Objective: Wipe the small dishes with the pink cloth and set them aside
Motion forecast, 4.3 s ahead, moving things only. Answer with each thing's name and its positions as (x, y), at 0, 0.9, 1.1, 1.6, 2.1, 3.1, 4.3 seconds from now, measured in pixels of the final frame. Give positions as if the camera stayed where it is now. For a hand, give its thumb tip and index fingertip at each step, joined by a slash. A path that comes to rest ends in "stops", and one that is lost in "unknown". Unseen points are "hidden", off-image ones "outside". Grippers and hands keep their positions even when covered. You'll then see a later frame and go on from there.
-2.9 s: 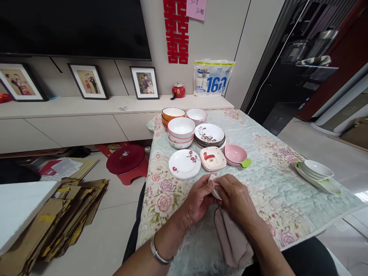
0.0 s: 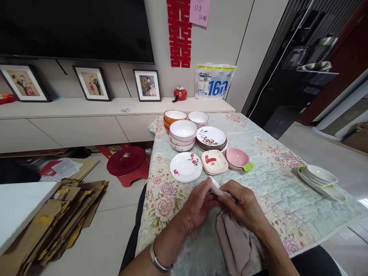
small white dish: (215, 185) (217, 198) (217, 194) (218, 193) (222, 199) (222, 199) (221, 190)
left hand: (213, 179)/(220, 183) (213, 180)/(225, 191) (214, 181)/(221, 188) (213, 180)/(222, 189) (219, 185)/(228, 195) (223, 190)/(229, 189) (229, 202)/(223, 178)
right hand: (221, 196)/(217, 196) (221, 188)/(216, 189) (220, 192)/(219, 197) (221, 193)/(220, 198) (228, 184)/(221, 180) stops

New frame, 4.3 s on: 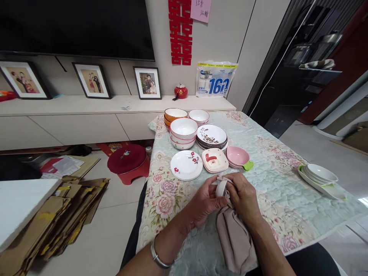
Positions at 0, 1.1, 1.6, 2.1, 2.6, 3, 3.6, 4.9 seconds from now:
small white dish: (221, 188) (218, 191) (215, 186) (215, 184) (217, 183) (210, 186) (214, 188) (213, 187)
pink cloth: (235, 236) (235, 239) (235, 239) (236, 238) (235, 233) (234, 244) (233, 245) (234, 242)
left hand: (230, 199)/(223, 176) (222, 186)/(225, 181) (217, 182)/(221, 180) (211, 175)/(218, 181) (222, 188)/(218, 183) (224, 192)/(220, 188) (225, 196)/(225, 194) (224, 197)/(225, 192)
right hand: (228, 181)/(223, 179) (223, 189)/(217, 190) (221, 190)/(218, 197) (219, 193)/(215, 191) (227, 180)/(226, 177) (217, 188)/(209, 186) (219, 186)/(214, 184) (219, 187)/(212, 182)

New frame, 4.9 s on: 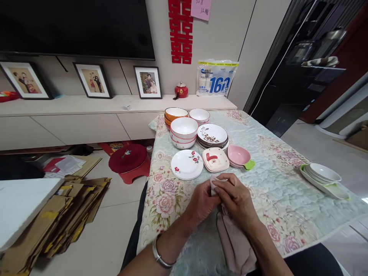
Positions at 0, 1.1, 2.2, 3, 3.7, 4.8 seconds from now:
small white dish: (214, 186) (221, 190) (223, 189) (224, 189) (222, 185) (217, 186)
pink cloth: (235, 242) (235, 233) (235, 229) (235, 231) (235, 232) (236, 234)
left hand: (224, 197)/(225, 191) (224, 193)/(224, 192) (226, 198)/(224, 193) (224, 200)/(224, 195) (219, 196)/(228, 196) (224, 202)/(221, 177)
right hand: (219, 186)/(212, 181) (226, 179)/(220, 175) (230, 177)/(223, 178) (231, 177)/(223, 178) (228, 180)/(222, 178) (227, 186)/(223, 177)

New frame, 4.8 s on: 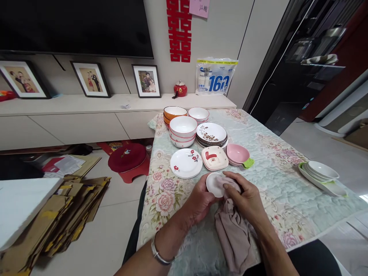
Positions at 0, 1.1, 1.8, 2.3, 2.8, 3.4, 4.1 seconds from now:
small white dish: (216, 184) hidden (214, 185) (209, 176) (240, 168) (329, 166) (327, 167)
pink cloth: (235, 232) (232, 241) (232, 241) (233, 241) (239, 234) (237, 224) (235, 220)
right hand: (226, 184)/(222, 176) (223, 182)/(220, 185) (221, 188)/(217, 191) (226, 185)/(217, 178) (237, 179)/(231, 182) (329, 171)/(325, 171) (297, 163)/(295, 161)

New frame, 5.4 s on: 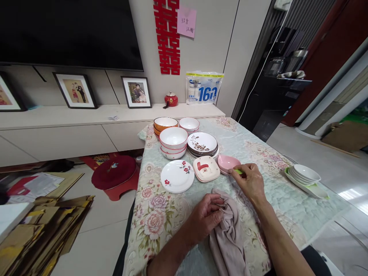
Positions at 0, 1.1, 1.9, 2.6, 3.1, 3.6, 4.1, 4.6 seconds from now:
pink cloth: (228, 233) (227, 235) (227, 236) (229, 251) (233, 242) (231, 243) (232, 246) (230, 251)
pink dish with green leaf handle: (229, 163) (231, 162) (221, 174) (206, 193) (208, 197) (212, 200) stops
left hand: (227, 213)/(223, 200) (226, 212)/(223, 199) (212, 194)/(213, 184) (210, 204)/(206, 186) (214, 208)/(211, 189) (216, 212)/(210, 190) (215, 212)/(210, 188) (218, 214)/(214, 190)
right hand: (232, 169)/(234, 168) (236, 172)/(238, 166) (233, 183)/(233, 175) (224, 210)/(218, 211) (228, 203)/(227, 202) (225, 189)/(225, 188) (224, 191)/(220, 189) (219, 204)/(215, 208)

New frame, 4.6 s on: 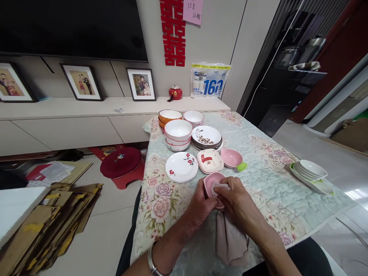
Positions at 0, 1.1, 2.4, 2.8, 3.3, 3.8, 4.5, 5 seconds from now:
pink dish with green leaf handle: (214, 189) (217, 197) (214, 193) (218, 200) (215, 198) (216, 198) (213, 193) (211, 194)
left hand: (220, 203)/(217, 181) (221, 211)/(223, 187) (214, 206)/(216, 177) (217, 191)/(221, 180) (219, 203)/(220, 184) (215, 209)/(217, 184) (214, 198)/(214, 184) (216, 195)/(218, 180)
right hand: (222, 194)/(217, 197) (225, 180)/(220, 176) (223, 181)/(224, 188) (226, 185)/(219, 179) (223, 182)/(214, 173) (230, 178)/(228, 183) (235, 175)/(233, 167) (223, 190)/(220, 177)

